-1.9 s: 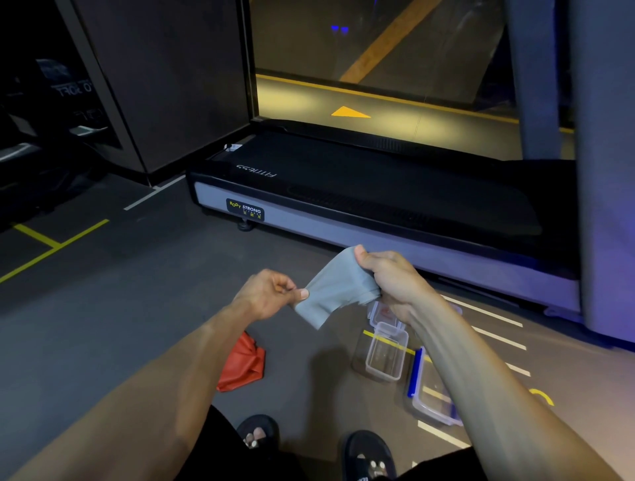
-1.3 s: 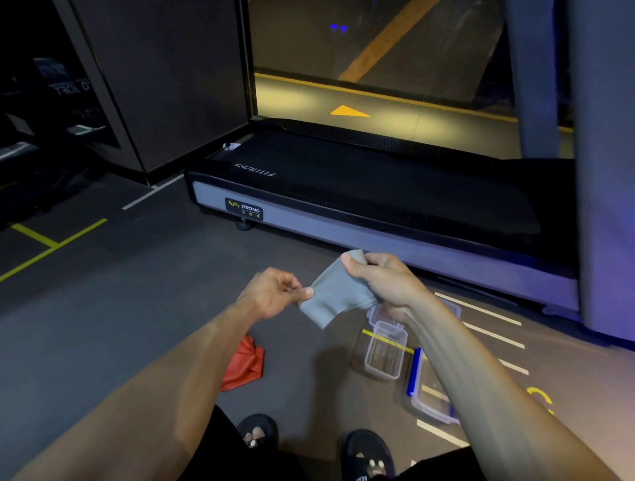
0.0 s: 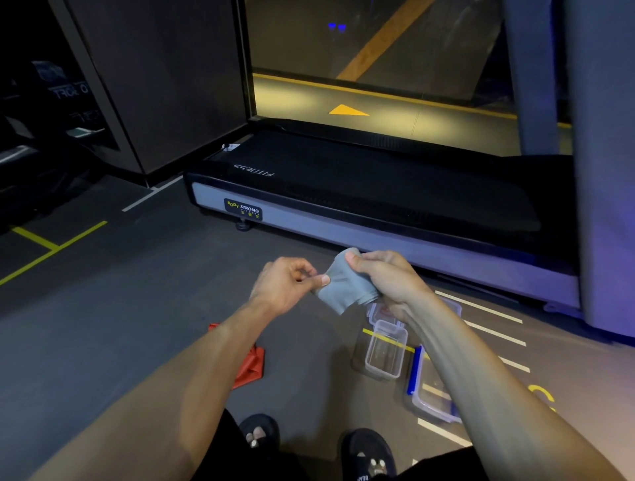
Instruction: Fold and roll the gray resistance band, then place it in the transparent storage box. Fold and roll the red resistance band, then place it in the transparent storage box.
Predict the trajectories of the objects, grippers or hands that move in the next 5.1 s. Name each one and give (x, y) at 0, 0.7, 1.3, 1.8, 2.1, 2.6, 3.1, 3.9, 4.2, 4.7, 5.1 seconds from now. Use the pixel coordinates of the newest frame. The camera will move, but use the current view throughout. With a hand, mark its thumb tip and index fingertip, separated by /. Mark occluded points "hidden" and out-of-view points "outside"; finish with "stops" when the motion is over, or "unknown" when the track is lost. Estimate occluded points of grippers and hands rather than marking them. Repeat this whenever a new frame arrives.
gray resistance band: (346, 284) (359, 267) (347, 264) (344, 262) (343, 263) (352, 264) (360, 268) (421, 337) (437, 363) (429, 359) (429, 360)
left hand: (328, 277)/(316, 281) (333, 261)/(332, 254) (334, 256)/(325, 233) (324, 247)/(335, 247) (329, 250)/(334, 246) (339, 239)/(344, 257) (364, 251)/(368, 255) (400, 338)/(406, 330) (383, 355)/(391, 353) (378, 358)/(387, 356) (379, 361)/(387, 361)
right hand: (343, 254)/(345, 268) (351, 241)/(355, 255) (347, 233)/(345, 257) (342, 240)/(346, 252) (341, 241)/(335, 250) (357, 243)/(344, 251) (365, 249)/(353, 254) (417, 322)/(425, 338) (431, 346)/(447, 360) (427, 348)/(433, 352) (432, 356)/(433, 355)

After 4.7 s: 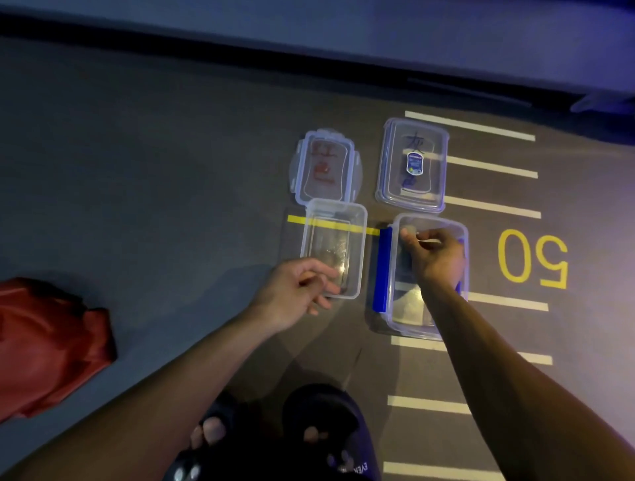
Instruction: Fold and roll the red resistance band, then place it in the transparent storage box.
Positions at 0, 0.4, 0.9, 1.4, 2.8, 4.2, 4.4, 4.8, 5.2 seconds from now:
red resistance band: (48, 345) (48, 345) (48, 345) (48, 345) (140, 293) hidden hidden outside hidden
left hand: (320, 279)/(336, 277) (322, 284)/(336, 283) (324, 290)/(339, 288) (271, 289)/(284, 283) outside unknown
right hand: (403, 233)/(414, 236) (411, 244)/(413, 241) (404, 244)/(408, 243) (319, 245)/(315, 256) (104, 327)/(74, 350) unknown

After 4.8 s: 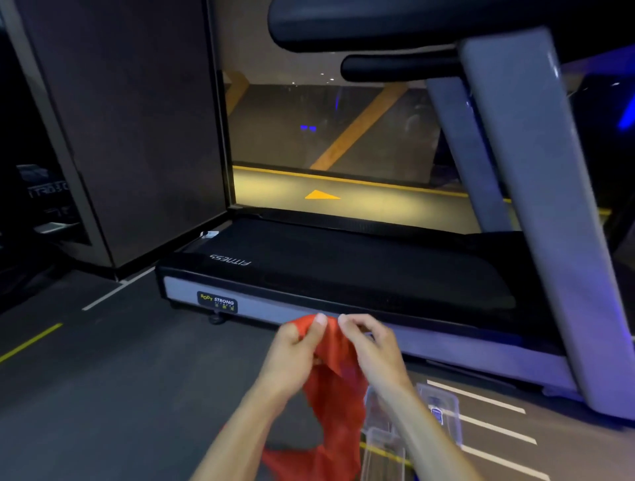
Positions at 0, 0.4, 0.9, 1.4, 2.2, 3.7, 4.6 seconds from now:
red resistance band: (335, 392) (307, 365) (276, 317) (295, 439) (305, 425) (318, 446) (321, 444)
left hand: (326, 314)/(340, 334) (263, 280)/(291, 275) (223, 291)/(233, 284) (293, 365)/(294, 330) (302, 316)/(319, 337) (331, 349)/(336, 350) (333, 335)/(326, 332)
right hand: (340, 319)/(336, 325) (308, 387)/(311, 384) (361, 323)/(356, 319) (322, 342)/(320, 343) (344, 335)/(339, 316) (360, 334)/(371, 325) (353, 334)/(361, 332)

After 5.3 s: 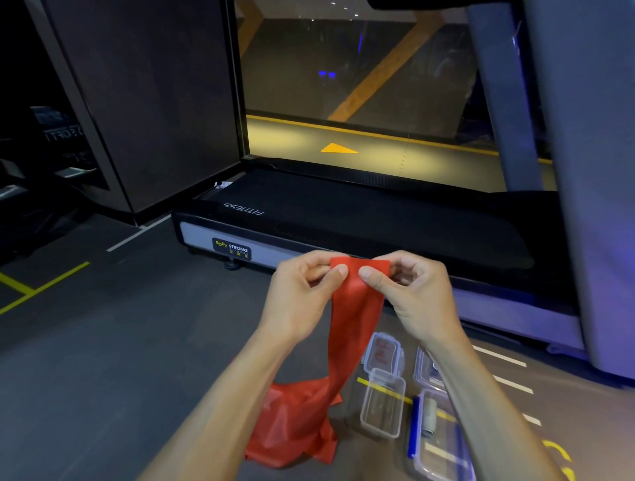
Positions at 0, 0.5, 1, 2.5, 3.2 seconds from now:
left hand: (343, 269)/(351, 262) (335, 262)/(341, 263) (334, 260)/(344, 271) (328, 247)/(333, 265) (350, 267)/(355, 275)
right hand: (360, 270)/(368, 271) (361, 266)/(370, 270) (354, 269)/(359, 268) (363, 256)/(376, 277) (360, 264)/(361, 272)

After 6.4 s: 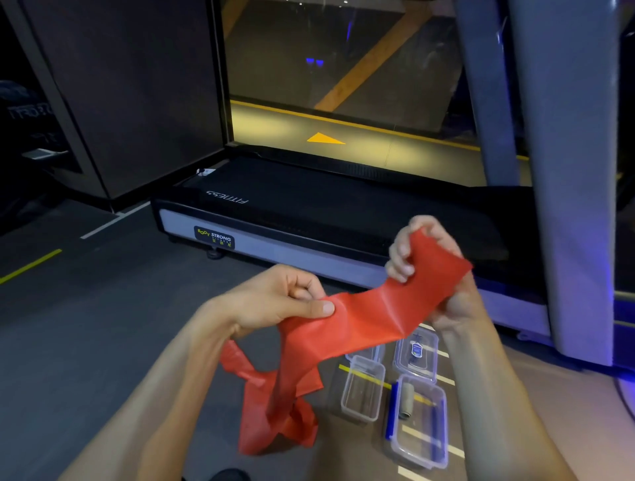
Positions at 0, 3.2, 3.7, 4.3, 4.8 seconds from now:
red resistance band: (322, 337) (315, 336) (325, 325) stops
left hand: (333, 309)/(325, 311) (316, 318)/(303, 327) (327, 316)/(316, 310) (316, 312)/(306, 310) (320, 316)/(312, 314)
right hand: (412, 228)/(405, 231) (365, 238)/(362, 242) unknown

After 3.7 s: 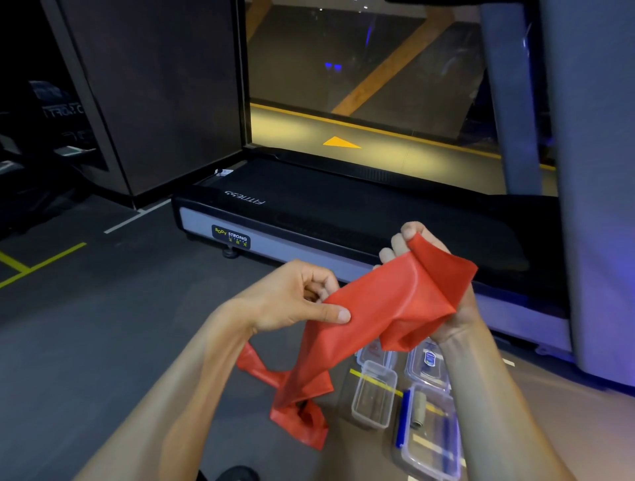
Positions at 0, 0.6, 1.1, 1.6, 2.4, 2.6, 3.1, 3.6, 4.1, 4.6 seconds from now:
red resistance band: (347, 327) (348, 325) (347, 328) (329, 332) (346, 336) (352, 330) (356, 327) (327, 327) (317, 350) (351, 324)
left hand: (349, 319)/(339, 312) (340, 314)/(331, 311) (343, 318)/(335, 315) (341, 293)/(322, 297) (343, 318)/(344, 326) (351, 319)/(342, 318) (351, 307)/(350, 312) (335, 276)/(316, 286) (341, 293)/(334, 303) (342, 314)/(339, 314)

